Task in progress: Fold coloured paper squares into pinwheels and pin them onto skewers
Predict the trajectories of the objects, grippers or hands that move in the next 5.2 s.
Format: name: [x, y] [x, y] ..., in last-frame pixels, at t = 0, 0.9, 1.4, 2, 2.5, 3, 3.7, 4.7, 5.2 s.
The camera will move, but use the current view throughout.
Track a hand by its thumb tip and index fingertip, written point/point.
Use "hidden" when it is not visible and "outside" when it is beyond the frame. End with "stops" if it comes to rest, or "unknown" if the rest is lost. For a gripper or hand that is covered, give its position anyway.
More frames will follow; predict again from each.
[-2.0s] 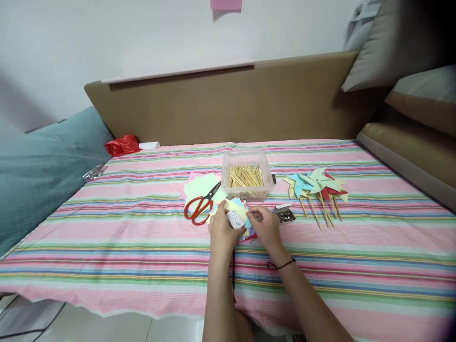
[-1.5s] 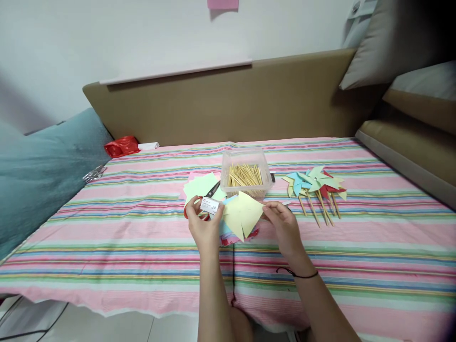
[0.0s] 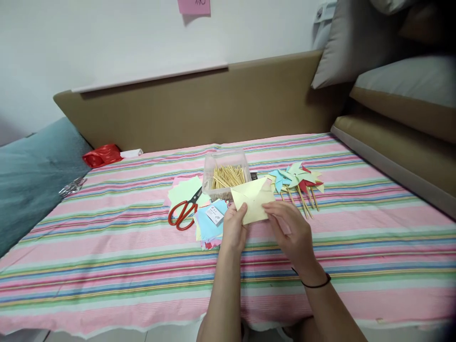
yellow paper square (pinwheel): [254, 200] [242, 195] [254, 202] [256, 202] [258, 202] [259, 201] [261, 203] [255, 210] [255, 209]
left hand: [250, 202]/[249, 196] [230, 200]/[235, 189] [251, 201]/[244, 192] [257, 203]/[248, 195] [259, 203]/[248, 198] [255, 199]/[242, 197] [257, 204]/[237, 193] [256, 206]/[245, 198] [249, 203]/[238, 198]
right hand: [270, 218]/[262, 214] [257, 216]/[253, 200] [262, 216]/[258, 203] [264, 210]/[263, 213] [264, 209]/[267, 210] [268, 206]/[270, 206] [276, 203]/[275, 199] [269, 204]/[267, 203] [275, 203]/[272, 202]

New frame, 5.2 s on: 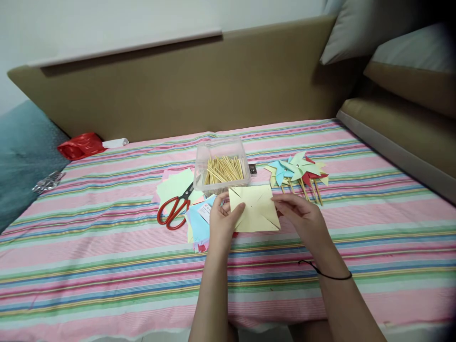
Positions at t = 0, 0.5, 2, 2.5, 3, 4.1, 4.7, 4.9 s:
yellow paper square (pinwheel): [254, 208] [257, 209] [254, 202] [255, 205] [255, 205] [255, 203] [261, 225] [263, 232]
left hand: [247, 202]/[234, 195] [259, 208]/[241, 192] [256, 201]/[238, 193] [257, 202]/[239, 194] [256, 202]/[239, 194] [257, 203]/[239, 194] [238, 194]/[237, 193] [247, 200]/[242, 197]
right hand: [278, 202]/[274, 200] [273, 207]/[273, 211] [261, 203]/[274, 185] [263, 203]/[275, 184] [261, 204]/[272, 186] [259, 205]/[271, 187] [265, 220]/[267, 200] [264, 227]/[264, 206]

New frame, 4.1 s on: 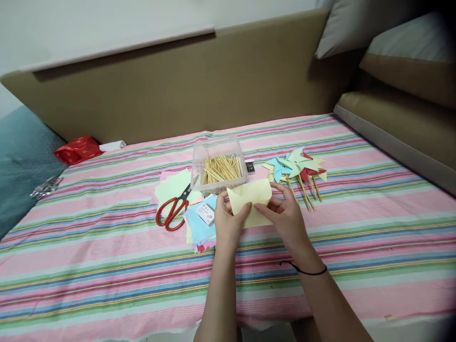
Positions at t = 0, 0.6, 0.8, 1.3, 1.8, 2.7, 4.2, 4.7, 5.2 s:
yellow paper square (pinwheel): [252, 201] [258, 224] [260, 231] [262, 229] stops
left hand: [254, 201]/[236, 193] [234, 193]/[234, 192] [244, 200]/[239, 196] [249, 206]/[244, 196] [264, 219]/[251, 195] [260, 210]/[260, 209] [261, 219]/[251, 205] stops
right hand: [256, 204]/[268, 185] [262, 219]/[265, 198] [262, 226]/[262, 204] [262, 224]/[264, 203] [263, 221]/[266, 202] stops

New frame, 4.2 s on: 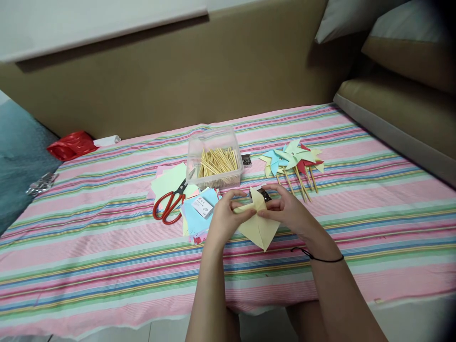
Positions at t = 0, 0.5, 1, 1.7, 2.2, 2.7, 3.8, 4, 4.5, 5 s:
yellow paper square (pinwheel): [259, 219] [259, 219] [259, 220] [260, 203] [258, 202] [258, 203] [237, 189] [241, 191] [246, 191] [247, 191]
left hand: [256, 211]/[246, 198] [256, 211]/[247, 198] [257, 210]/[248, 198] [259, 199]/[239, 184] [258, 200]/[239, 185] [257, 199]/[237, 185] [235, 188]/[215, 184] [240, 189]/[219, 184] [246, 190]/[223, 185] [246, 189]/[224, 185]
right hand: [258, 211]/[262, 190] [258, 212]/[261, 191] [258, 212]/[261, 190] [264, 197]/[271, 181] [259, 198]/[270, 181] [258, 198]/[269, 180] [251, 201]/[251, 200] [253, 195]/[253, 196] stops

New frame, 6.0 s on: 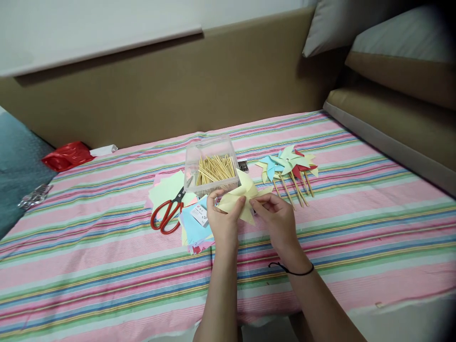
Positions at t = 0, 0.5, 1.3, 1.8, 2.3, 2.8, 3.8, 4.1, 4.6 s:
yellow paper square (pinwheel): [245, 197] [246, 197] [253, 206] [255, 208] [258, 204] stops
left hand: [245, 196]/[223, 193] [245, 196]/[224, 193] [253, 208]/[234, 196] [254, 207]/[234, 188] [238, 195]/[226, 191] [236, 196]/[221, 191] [251, 202]/[242, 194] [253, 205]/[238, 196] [260, 209]/[242, 198]
right hand: [250, 200]/[254, 203] [250, 200]/[254, 203] [256, 208]/[263, 185] [257, 208]/[263, 190] [262, 202]/[270, 189] [262, 202]/[270, 190] [260, 201]/[270, 189] [259, 203]/[268, 189] [257, 205]/[267, 191]

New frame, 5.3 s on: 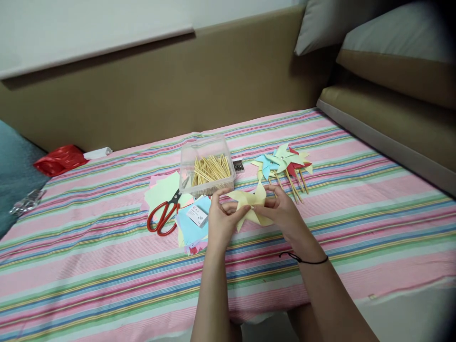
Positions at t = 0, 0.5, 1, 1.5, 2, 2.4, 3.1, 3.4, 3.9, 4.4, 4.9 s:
yellow paper square (pinwheel): [252, 204] [250, 205] [249, 205] [250, 206] [250, 206] [249, 207] [220, 203] [191, 205] [190, 205] [193, 205] [198, 204]
left hand: [250, 205]/[231, 192] [250, 205]/[232, 192] [248, 205]/[229, 193] [249, 205]/[229, 194] [249, 207]/[230, 194] [248, 206]/[229, 195] [218, 202]/[196, 195] [188, 203]/[177, 201] [186, 205]/[175, 199] [189, 205]/[177, 197] [194, 205]/[178, 195]
right hand: [251, 205]/[261, 190] [251, 207]/[261, 191] [250, 207]/[259, 191] [250, 205]/[259, 188] [251, 208]/[260, 190] [249, 207]/[259, 190] [259, 203]/[254, 203] [259, 201]/[255, 204] [257, 198]/[253, 203] stops

